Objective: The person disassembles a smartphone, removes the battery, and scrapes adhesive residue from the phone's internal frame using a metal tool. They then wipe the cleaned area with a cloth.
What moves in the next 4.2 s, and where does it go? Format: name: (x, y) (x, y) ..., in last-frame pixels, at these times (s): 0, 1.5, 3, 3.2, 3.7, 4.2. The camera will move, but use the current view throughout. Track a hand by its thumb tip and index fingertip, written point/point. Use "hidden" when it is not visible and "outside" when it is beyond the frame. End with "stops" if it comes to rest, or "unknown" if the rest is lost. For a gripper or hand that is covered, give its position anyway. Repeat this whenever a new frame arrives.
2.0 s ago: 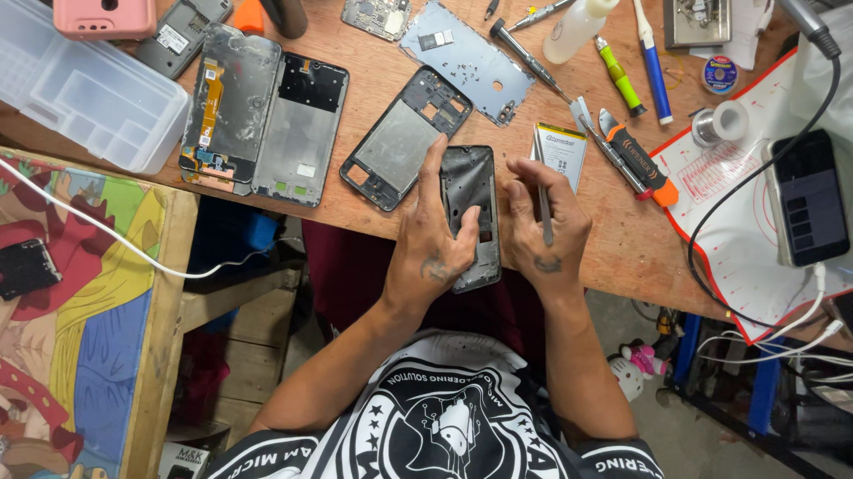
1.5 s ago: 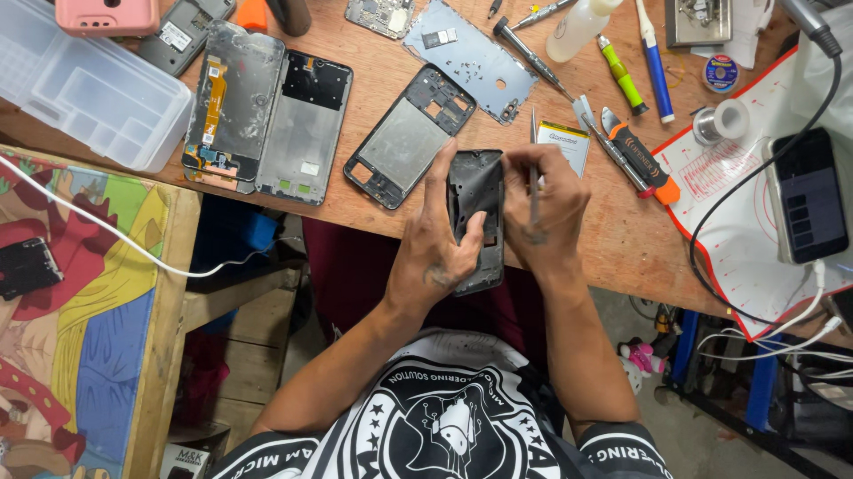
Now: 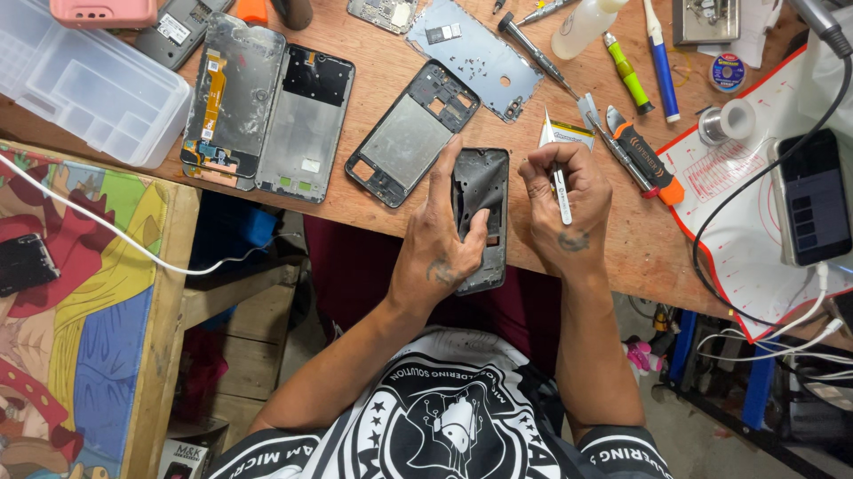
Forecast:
metal tweezers: (557, 170) (523, 168) (538, 169) (544, 169) (552, 169) (571, 179)
right hand: (522, 164)/(534, 163) (509, 180)/(515, 173) (521, 170)/(526, 164) (518, 170)/(530, 163) (523, 170)/(535, 168) (537, 186)/(553, 184)

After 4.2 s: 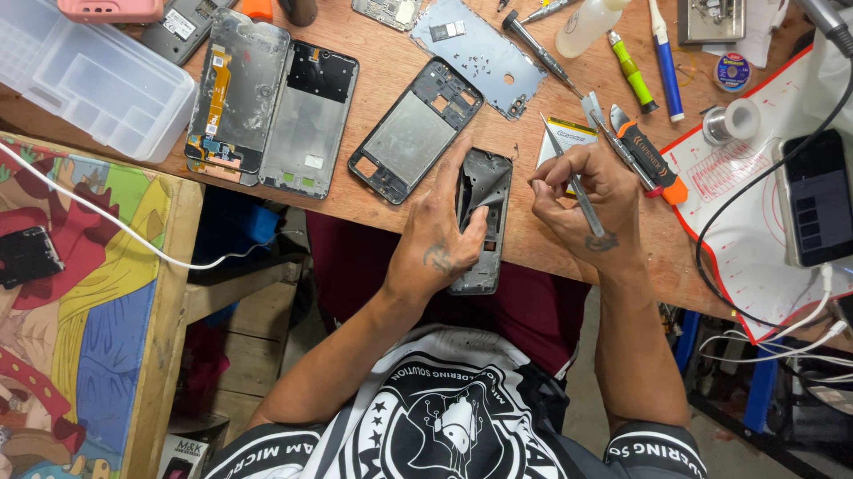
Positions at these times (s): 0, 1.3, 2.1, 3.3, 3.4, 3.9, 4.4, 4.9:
metal tweezers: (572, 177) (524, 158) (521, 157) (521, 159) (514, 157) (511, 154) (524, 153) (526, 151)
right hand: (538, 184)/(553, 182) (511, 168)/(512, 159) (513, 167)/(514, 164) (507, 167)/(508, 158) (503, 165)/(508, 158) (502, 165)/(506, 159) (507, 165)/(515, 153) (513, 160)/(517, 153)

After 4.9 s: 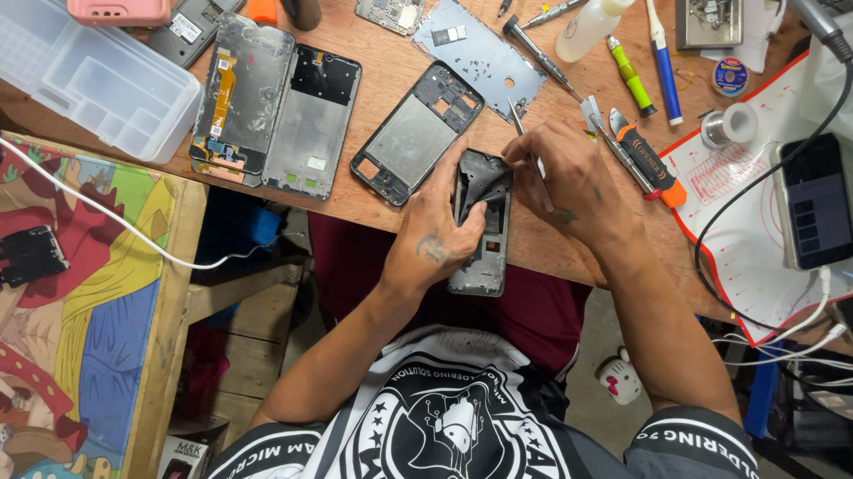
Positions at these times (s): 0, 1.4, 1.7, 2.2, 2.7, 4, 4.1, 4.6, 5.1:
metal tweezers: (530, 156) (526, 161) (566, 149) (537, 236) (579, 237) (522, 274) (522, 273) (525, 273) (509, 232)
left hand: (482, 206)/(463, 133) (481, 207)/(462, 133) (484, 208)/(462, 132) (475, 200)/(464, 133) (472, 198)/(460, 133) (475, 197)/(452, 145) (475, 197)/(449, 143) (477, 201)/(444, 138) (478, 204)/(437, 134)
right hand: (517, 164)/(521, 157) (508, 170)/(518, 155) (541, 153)/(553, 142) (528, 238)/(528, 229) (527, 221)/(535, 212) (514, 280)/(522, 266) (516, 281)/(524, 267) (522, 278)/(525, 265) (508, 244)/(512, 232)

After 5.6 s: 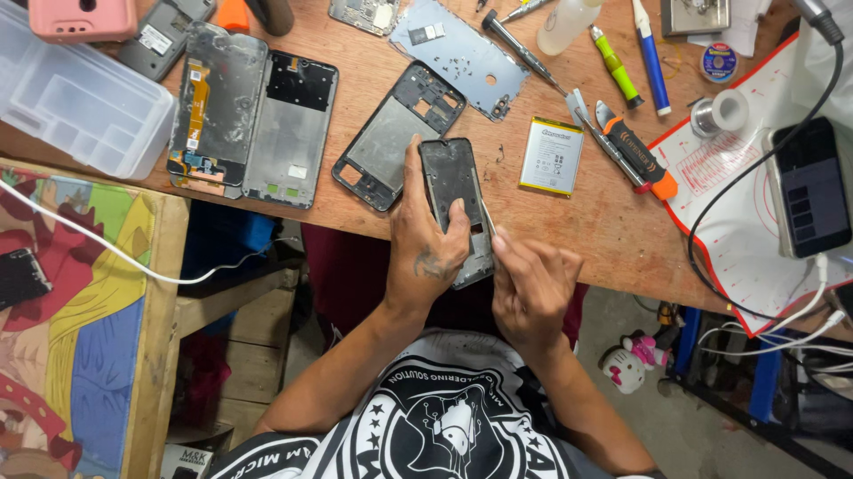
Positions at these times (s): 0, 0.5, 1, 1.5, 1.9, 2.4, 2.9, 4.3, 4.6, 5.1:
metal tweezers: (498, 242) (508, 271) (513, 266) (511, 262) (503, 241) (502, 249) (503, 237) stops
right hand: (494, 250)/(497, 236) (507, 276)/(508, 263) (512, 271)/(510, 260) (511, 262)/(509, 255) (500, 239)/(500, 230) (501, 251)/(500, 240) (503, 242)/(504, 229) (500, 248)/(499, 232) (496, 246)/(492, 226) (496, 247)/(491, 224)

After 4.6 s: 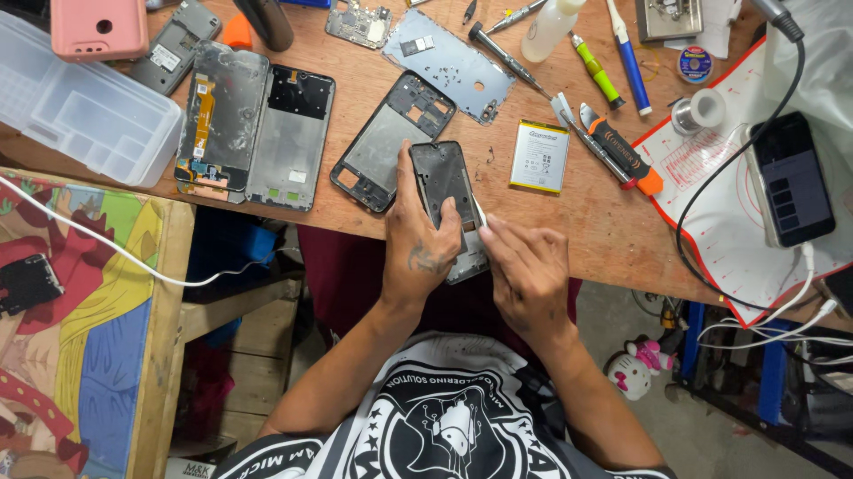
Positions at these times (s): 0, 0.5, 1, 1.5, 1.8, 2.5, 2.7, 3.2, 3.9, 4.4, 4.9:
metal tweezers: (492, 239) (490, 238) (487, 213) (501, 253) (506, 284) (507, 283) (512, 293) (508, 279) (497, 257) (495, 251) (580, 199)
right hand: (489, 243)/(483, 223) (488, 244)/(482, 221) (479, 212)/(477, 196) (496, 263)/(493, 243) (500, 294)/(499, 276) (500, 291)/(497, 274) (505, 302)/(502, 283) (501, 285)/(499, 268) (491, 264)/(493, 250) (488, 254)/(488, 237) (537, 234)/(561, 192)

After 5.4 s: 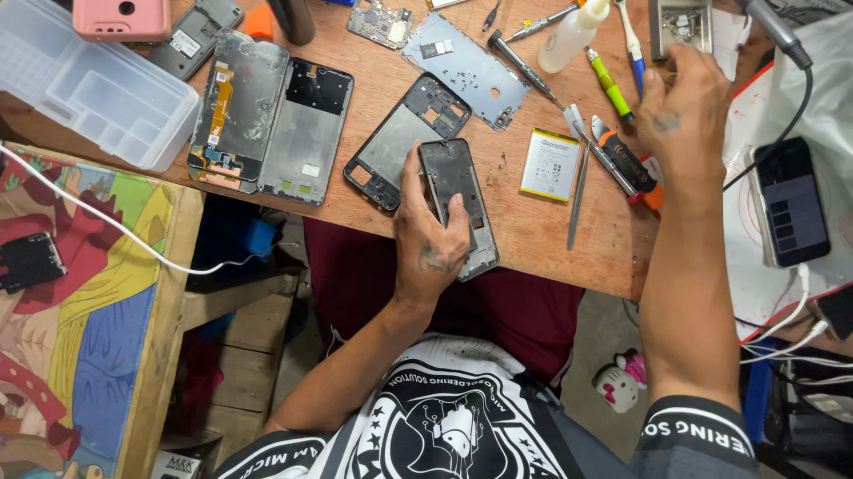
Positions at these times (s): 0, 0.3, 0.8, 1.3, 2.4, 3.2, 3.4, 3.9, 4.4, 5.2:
blue and white toothbrush: (634, 52) (672, 70) (528, 189) (553, 204) (544, 256) (550, 258) (542, 285) (692, 147) (643, 138) (643, 138)
right hand: (654, 79)/(664, 58) (668, 92)/(672, 80) (529, 218)/(519, 170) (562, 238)/(546, 201) (551, 274)/(534, 232) (549, 282)/(543, 241) (537, 300)/(526, 256) (677, 167)/(693, 138) (494, 221)/(500, 208) (517, 229)/(523, 237)

